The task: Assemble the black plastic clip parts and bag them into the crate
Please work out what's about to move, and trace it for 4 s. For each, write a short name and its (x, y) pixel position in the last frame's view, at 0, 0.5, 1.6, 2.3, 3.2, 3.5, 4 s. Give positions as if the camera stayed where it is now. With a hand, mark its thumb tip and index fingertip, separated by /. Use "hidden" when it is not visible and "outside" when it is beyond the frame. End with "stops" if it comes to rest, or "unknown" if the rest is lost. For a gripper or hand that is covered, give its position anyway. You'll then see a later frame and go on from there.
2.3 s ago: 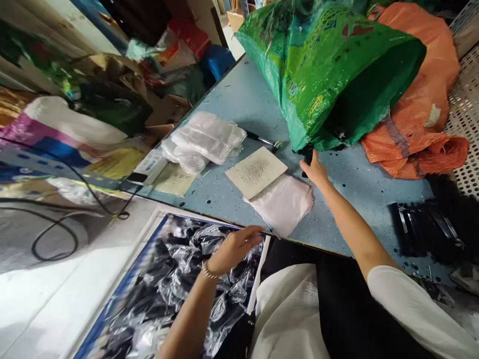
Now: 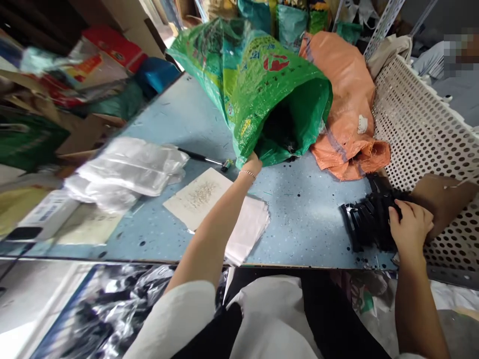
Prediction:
black plastic clip assembly: hidden (292, 223) (276, 207) (276, 211) (294, 228) stops
black plastic clip assembly: hidden hidden hidden hidden (280, 154) (282, 196) (271, 206)
left hand: (265, 162)/(258, 150) (289, 222)/(301, 221) (286, 201)/(284, 201) (284, 202)/(283, 204) (277, 186)/(274, 179) (287, 190)/(288, 191) (276, 193)/(279, 196)
right hand: (390, 207)/(389, 200) (298, 207)/(296, 199) (288, 230)/(291, 238) (284, 232)/(291, 241) (289, 168)/(288, 156) (294, 194)/(289, 178) (281, 215)/(284, 213)

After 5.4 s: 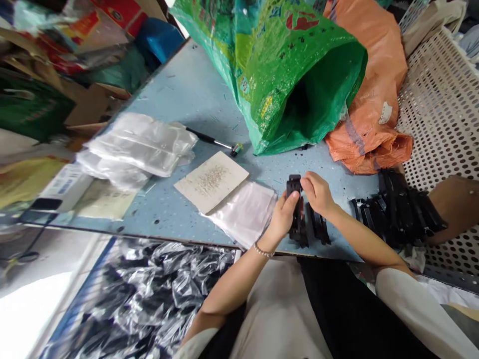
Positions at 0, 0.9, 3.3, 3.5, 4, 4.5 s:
black plastic clip assembly: hidden hidden hidden hidden (282, 205) (269, 218)
left hand: (296, 190)/(298, 201) (287, 215)/(281, 199) (281, 203)/(284, 193) (274, 200)/(274, 190) (290, 194)/(284, 182) unknown
right hand: (302, 178)/(302, 188) (303, 147)/(305, 147) (300, 116)/(304, 114) (303, 112)/(304, 117) (304, 204)/(301, 197) (279, 237)/(288, 236)

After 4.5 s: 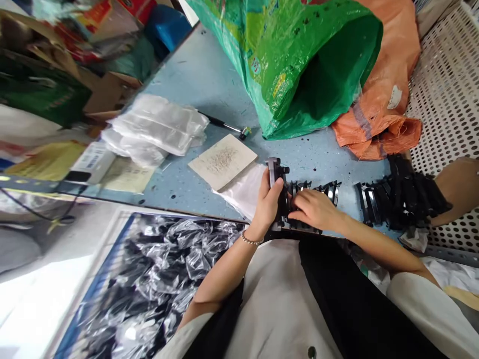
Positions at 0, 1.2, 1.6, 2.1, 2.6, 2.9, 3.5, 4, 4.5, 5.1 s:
black plastic clip assembly: (293, 192) (293, 192) (293, 192) (293, 192) (293, 192) (293, 192) (296, 191) (285, 194) (283, 204) (281, 219)
black plastic clip assembly: (278, 189) (305, 195) (293, 200) (272, 202) (271, 201) (262, 196) hidden hidden hidden hidden
small clear plastic bag: hidden (256, 187) (256, 188) (254, 192) (233, 188) (251, 193) hidden hidden hidden hidden
right hand: (287, 205)/(295, 208) (304, 213)/(301, 207) (295, 217)/(293, 220) (283, 210)/(272, 214) (276, 209)/(271, 212) (267, 208)/(270, 212) (293, 189)/(295, 183) (290, 202)/(292, 192) unknown

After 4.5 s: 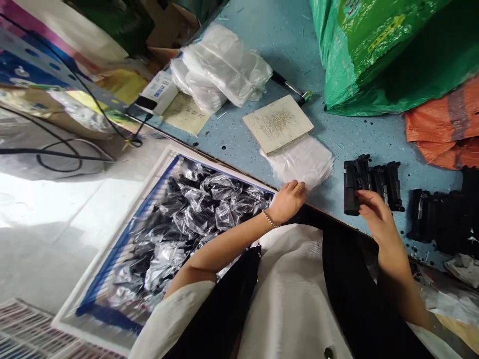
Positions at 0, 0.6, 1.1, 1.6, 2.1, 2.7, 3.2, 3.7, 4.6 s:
black plastic clip assembly: (365, 175) (365, 175) (365, 175) (365, 175) (365, 175) (365, 175) (364, 174) (362, 174) (343, 188)
black plastic clip assembly: (343, 188) (337, 203) (331, 195) (327, 190) (325, 187) (298, 183) hidden hidden hidden
small clear plastic bag: (302, 164) (306, 164) (304, 164) (306, 167) (303, 169) (294, 177) (178, 221) hidden hidden
left hand: (305, 195)/(306, 194) (313, 178)/(306, 175) (297, 177)/(307, 169) (293, 191)/(313, 172) (287, 197)/(297, 175) (301, 226)/(318, 211) (187, 227)/(186, 226) (241, 198)/(240, 200) (295, 166)/(304, 168)

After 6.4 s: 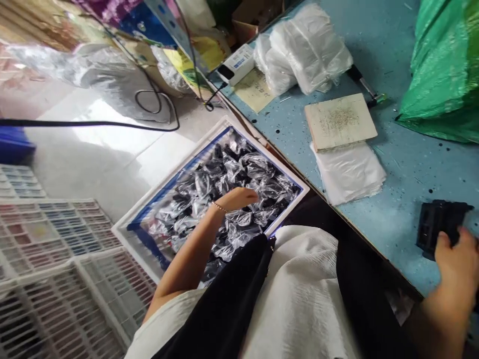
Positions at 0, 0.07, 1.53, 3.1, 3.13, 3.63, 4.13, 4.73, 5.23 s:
black plastic clip assembly: (454, 229) (454, 229) (454, 229) (454, 229) (454, 229) (454, 229) (451, 223) (418, 225) (363, 201)
black plastic clip assembly: hidden hidden (359, 201) (236, 185) (225, 189) hidden hidden hidden hidden
small clear plastic bag: (350, 173) (350, 173) (350, 177) (236, 183) (226, 187) hidden hidden hidden hidden
left hand: (261, 200)/(260, 202) (283, 198)/(285, 199) (336, 180)/(347, 182) (257, 209)/(264, 207) (246, 208)/(251, 207) unknown

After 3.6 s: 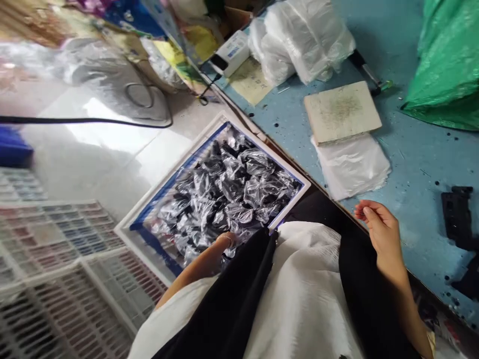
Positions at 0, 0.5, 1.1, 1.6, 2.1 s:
black plastic clip assembly: (458, 216) (459, 214) (424, 217) (368, 194) (381, 179)
small clear plastic bag: (352, 166) (352, 166) (360, 169) (361, 165) (382, 176)
right hand: (362, 207)/(360, 204) (458, 213)/(462, 210) (428, 230)/(427, 229) (366, 211)/(354, 205) (373, 206)/(374, 207)

